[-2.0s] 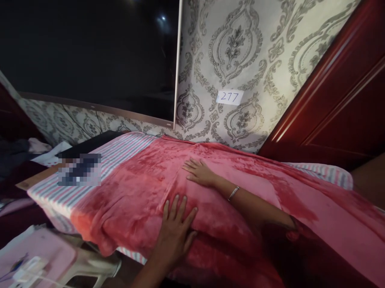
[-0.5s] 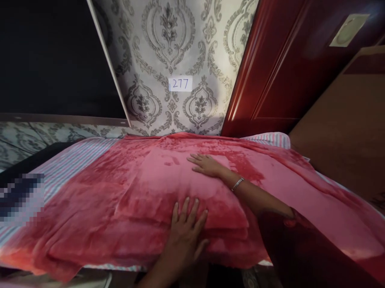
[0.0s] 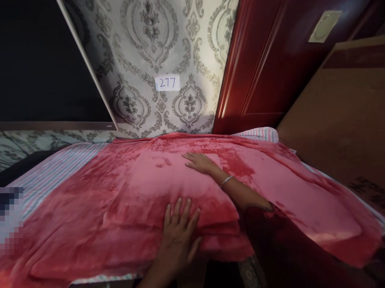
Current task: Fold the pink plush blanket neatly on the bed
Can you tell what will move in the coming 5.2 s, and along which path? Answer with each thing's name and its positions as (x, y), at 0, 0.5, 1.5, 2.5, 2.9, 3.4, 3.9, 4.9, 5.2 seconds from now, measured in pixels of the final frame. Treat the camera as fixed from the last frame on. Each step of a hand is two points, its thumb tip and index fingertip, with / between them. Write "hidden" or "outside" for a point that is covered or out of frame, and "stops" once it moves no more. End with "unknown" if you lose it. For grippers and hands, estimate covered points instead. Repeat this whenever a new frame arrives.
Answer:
left hand: (193, 231)/(200, 209) (222, 236)/(227, 211) (219, 242)/(221, 215) (191, 243)/(194, 214) (189, 243)/(189, 213) (165, 236)/(164, 208) (165, 237)/(164, 208) (142, 227)/(144, 205) (142, 228)/(143, 205)
right hand: (185, 164)/(183, 155) (198, 183)/(191, 173) (205, 160)/(204, 153) (175, 166)/(173, 158) (173, 166)/(172, 156) (153, 179)/(149, 167) (156, 167)/(156, 158) (142, 164)/(142, 158) (142, 165)/(143, 158)

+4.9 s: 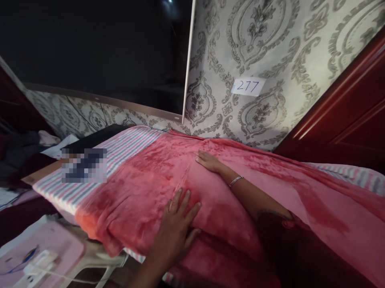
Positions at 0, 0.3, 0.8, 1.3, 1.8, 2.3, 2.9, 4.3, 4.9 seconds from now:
left hand: (193, 225)/(200, 204) (192, 225)/(200, 204) (198, 226)/(205, 203) (241, 265)/(253, 234) (238, 256)/(252, 231) outside/(311, 262) outside/(312, 267) (255, 276)/(259, 238) (211, 244)/(219, 218)
right hand: (194, 159)/(192, 152) (194, 159)/(193, 152) (217, 192)/(209, 175) (228, 185)/(221, 171) (232, 176)/(228, 163) (260, 196)/(251, 179) (263, 179)/(259, 170) (236, 175)/(235, 163) (202, 171)/(200, 158)

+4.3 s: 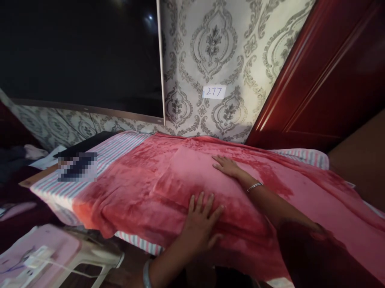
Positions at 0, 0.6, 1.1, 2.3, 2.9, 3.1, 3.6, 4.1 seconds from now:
left hand: (220, 234)/(222, 205) (188, 218)/(193, 195) (188, 218)/(191, 194) (171, 199)/(172, 183) (176, 196)/(176, 180) (186, 203)/(190, 185) (168, 187)/(168, 175) (175, 165)/(170, 162)
right hand: (211, 164)/(212, 156) (183, 164)/(182, 154) (185, 159)/(185, 151) (178, 152)/(178, 144) (244, 214)/(238, 195) (240, 223)/(237, 200) (259, 218)/(256, 199) (257, 192)/(255, 182)

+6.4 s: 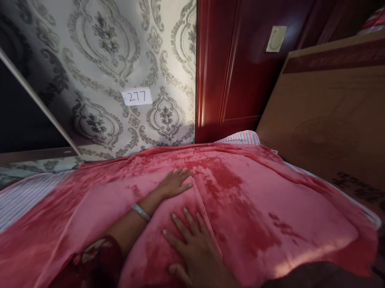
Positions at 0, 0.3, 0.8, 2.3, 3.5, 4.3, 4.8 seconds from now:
left hand: (192, 184)/(193, 173) (190, 181)/(191, 169) (175, 206)/(184, 194) (124, 202)/(121, 185) (118, 276)/(125, 238) outside/(147, 273) outside/(90, 280)
right hand: (170, 271)/(163, 231) (171, 263)/(165, 230) (157, 255)/(146, 235) (169, 192)/(171, 178) (174, 250)/(167, 226) unknown

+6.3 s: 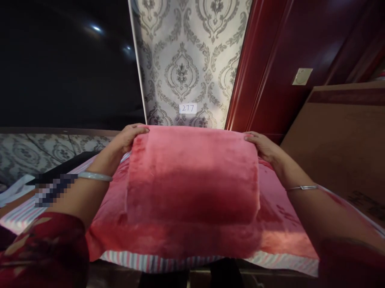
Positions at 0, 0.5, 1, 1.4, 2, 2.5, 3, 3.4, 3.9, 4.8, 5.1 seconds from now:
folded pink plush blanket: (194, 174) (193, 185) stops
left hand: (149, 132)/(149, 130) (163, 149)/(163, 155) (166, 162)/(162, 161) (183, 161)/(180, 156) (188, 169)/(184, 164) (187, 168)/(184, 162) (174, 167)/(170, 162) (175, 167)/(171, 161) (194, 199)/(191, 183) (170, 199)/(168, 186) (167, 208)/(165, 188)
right hand: (241, 139)/(241, 136) (225, 157)/(221, 161) (225, 170)/(225, 165) (202, 162)/(203, 156) (199, 168)/(200, 164) (199, 168)/(200, 163) (213, 169)/(214, 165) (214, 168)/(215, 164) (196, 195)/(197, 182) (221, 203)/(220, 191) (223, 212)/(222, 194)

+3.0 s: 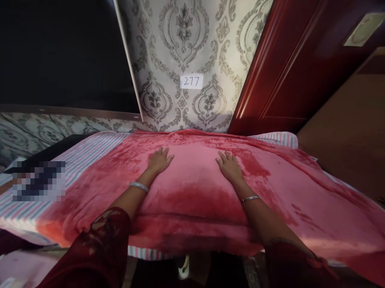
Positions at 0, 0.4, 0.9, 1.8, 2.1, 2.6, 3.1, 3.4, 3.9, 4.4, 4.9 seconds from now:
folded pink plush blanket: (194, 181) (194, 181) (194, 181) (194, 181) (194, 181) (194, 181) (193, 182) (200, 168) (201, 168) (197, 177) (197, 177)
left hand: (173, 156)/(168, 149) (174, 155)/(168, 148) (195, 194)/(192, 176) (168, 195)/(166, 178) (164, 205)/(162, 181) (138, 205)/(151, 183) (139, 198)/(149, 181) (143, 168)/(144, 154) unknown
right hand: (218, 159)/(219, 153) (219, 158)/(219, 152) (197, 189)/(199, 174) (226, 199)/(225, 185) (228, 210)/(228, 189) (252, 216)/(245, 188) (249, 207)/(237, 189) (263, 173)/(255, 164) (256, 126)/(254, 132) (230, 154)/(230, 146) (208, 162)/(211, 155)

